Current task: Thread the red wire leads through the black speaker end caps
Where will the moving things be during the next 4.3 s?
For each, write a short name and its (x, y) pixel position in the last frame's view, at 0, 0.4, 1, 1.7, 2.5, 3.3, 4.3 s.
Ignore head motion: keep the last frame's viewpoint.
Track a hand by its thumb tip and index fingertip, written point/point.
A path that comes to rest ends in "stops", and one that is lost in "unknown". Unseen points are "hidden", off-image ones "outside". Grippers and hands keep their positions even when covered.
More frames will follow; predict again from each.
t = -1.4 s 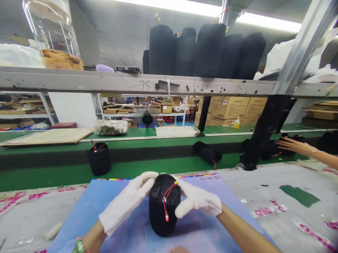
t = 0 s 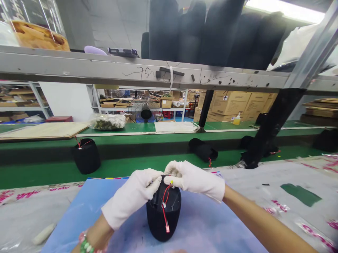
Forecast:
left hand: (160, 180)/(165, 187) (156, 180)/(162, 175) (155, 183)/(160, 187) (156, 173)/(159, 171) (165, 215)/(159, 212) (146, 207)/(163, 210) (145, 192)/(143, 186)
right hand: (165, 179)/(167, 177) (164, 180)/(167, 180) (170, 186)/(169, 180) (176, 155)/(165, 142) (167, 208)/(170, 213) (191, 190)/(189, 189) (185, 190)/(184, 200)

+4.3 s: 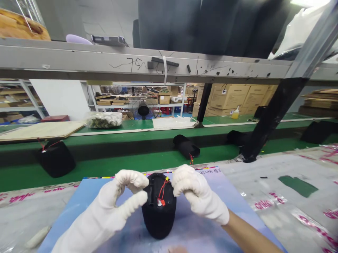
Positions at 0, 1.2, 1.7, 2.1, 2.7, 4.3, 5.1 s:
black fabric-covered cylindrical speaker with red wire leads: (160, 206) (159, 205) (160, 205) (159, 207) (159, 208) (152, 197) (157, 209)
left hand: (140, 192)/(137, 186) (150, 216)/(155, 229) (157, 211)/(157, 218) (154, 210)/(163, 216) (150, 218)/(150, 187) (147, 190)/(138, 159) (170, 232)/(162, 183)
right hand: (182, 189)/(180, 199) (163, 245)/(158, 163) (168, 224)/(164, 211) (159, 232)/(161, 214) (176, 214)/(168, 179) (158, 225)/(154, 163) (155, 248)/(151, 179)

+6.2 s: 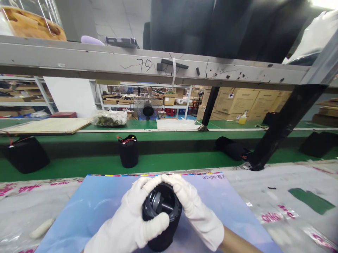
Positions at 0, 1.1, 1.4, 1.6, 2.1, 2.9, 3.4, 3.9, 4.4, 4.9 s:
black fabric-covered cylindrical speaker with red wire leads: (161, 214) (163, 217) (162, 217) (162, 216) (164, 216) (159, 194) (165, 202) (164, 202) (164, 205) (166, 204)
left hand: (168, 216)/(166, 182) (153, 195)/(149, 169) (149, 192)/(147, 169) (146, 184)/(153, 170) (158, 203)/(152, 169) (163, 212)/(145, 165) (151, 224)/(157, 215) (169, 211)/(168, 208) (167, 212)/(173, 211) (162, 218)/(170, 214)
right hand: (176, 186)/(162, 182) (170, 204)/(162, 175) (169, 202)/(160, 176) (174, 191)/(158, 179) (171, 200)/(159, 179) (162, 222)/(170, 166) (185, 213)/(182, 202) (175, 212)/(169, 201) (180, 226)/(167, 178) (182, 224)/(158, 198)

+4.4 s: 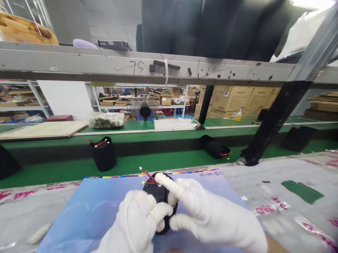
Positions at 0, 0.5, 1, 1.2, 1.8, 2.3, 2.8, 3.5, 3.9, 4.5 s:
black fabric-covered cylindrical speaker with red wire leads: (160, 202) (162, 201) (161, 202) (160, 203) (166, 204) (162, 206) (161, 207) (166, 208) (162, 211) (161, 210)
left hand: (162, 209)/(169, 208) (158, 216)/(167, 212) (143, 201)/(141, 179) (128, 190)/(128, 193) (152, 201)/(159, 209) (158, 202)/(163, 209) (161, 211)/(162, 203) (160, 217)/(144, 216) (153, 212)/(144, 212) (156, 219)/(155, 214)
right hand: (176, 222)/(161, 176) (178, 220)/(152, 196) (174, 212)/(161, 187) (172, 211)/(163, 208) (186, 204)/(177, 208) (180, 208)/(175, 206) (177, 209)/(172, 208) (173, 176)/(163, 170) (197, 216)/(186, 201) (170, 214)/(161, 206)

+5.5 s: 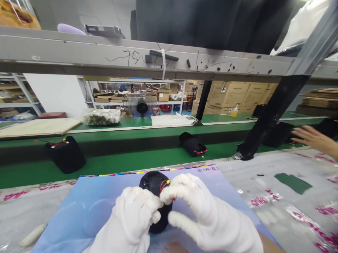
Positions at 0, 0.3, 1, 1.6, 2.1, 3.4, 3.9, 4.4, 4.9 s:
black fabric-covered cylindrical speaker with red wire leads: (157, 202) (155, 202) (154, 202) (153, 202) (155, 202) (147, 210) stops
left hand: (150, 203)/(161, 203) (158, 213)/(151, 183) (157, 213)/(150, 216) (146, 209)/(139, 175) (148, 212)/(151, 191) (140, 182)/(150, 176) (140, 180)/(148, 171) (154, 198)/(154, 179) (149, 191)/(154, 181)
right hand: (177, 208)/(165, 202) (169, 203)/(160, 203) (173, 210)/(164, 209) (172, 208)/(160, 202) (188, 197)/(176, 199) (149, 247)/(144, 189) (165, 220)/(152, 179) (156, 188)/(151, 186) (148, 229)/(156, 221)

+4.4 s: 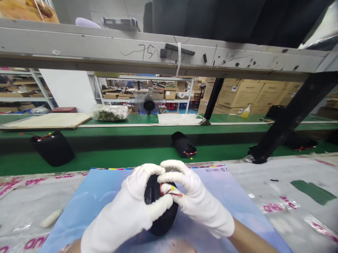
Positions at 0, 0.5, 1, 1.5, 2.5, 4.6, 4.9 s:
black fabric-covered cylindrical speaker with red wire leads: (161, 204) (160, 205) (161, 206) (152, 203) (156, 210) (158, 211) (155, 215)
left hand: (165, 195)/(166, 176) (160, 188)/(165, 178) (153, 215)/(154, 204) (155, 225)/(160, 224) (129, 211)/(115, 214) (142, 222)/(125, 242) (132, 216)/(118, 204)
right hand: (168, 185)/(163, 183) (161, 225)/(168, 218) (166, 217)/(168, 215) (185, 204)/(174, 204) (182, 217)/(169, 219) (178, 214)/(170, 212) (172, 211)/(171, 216)

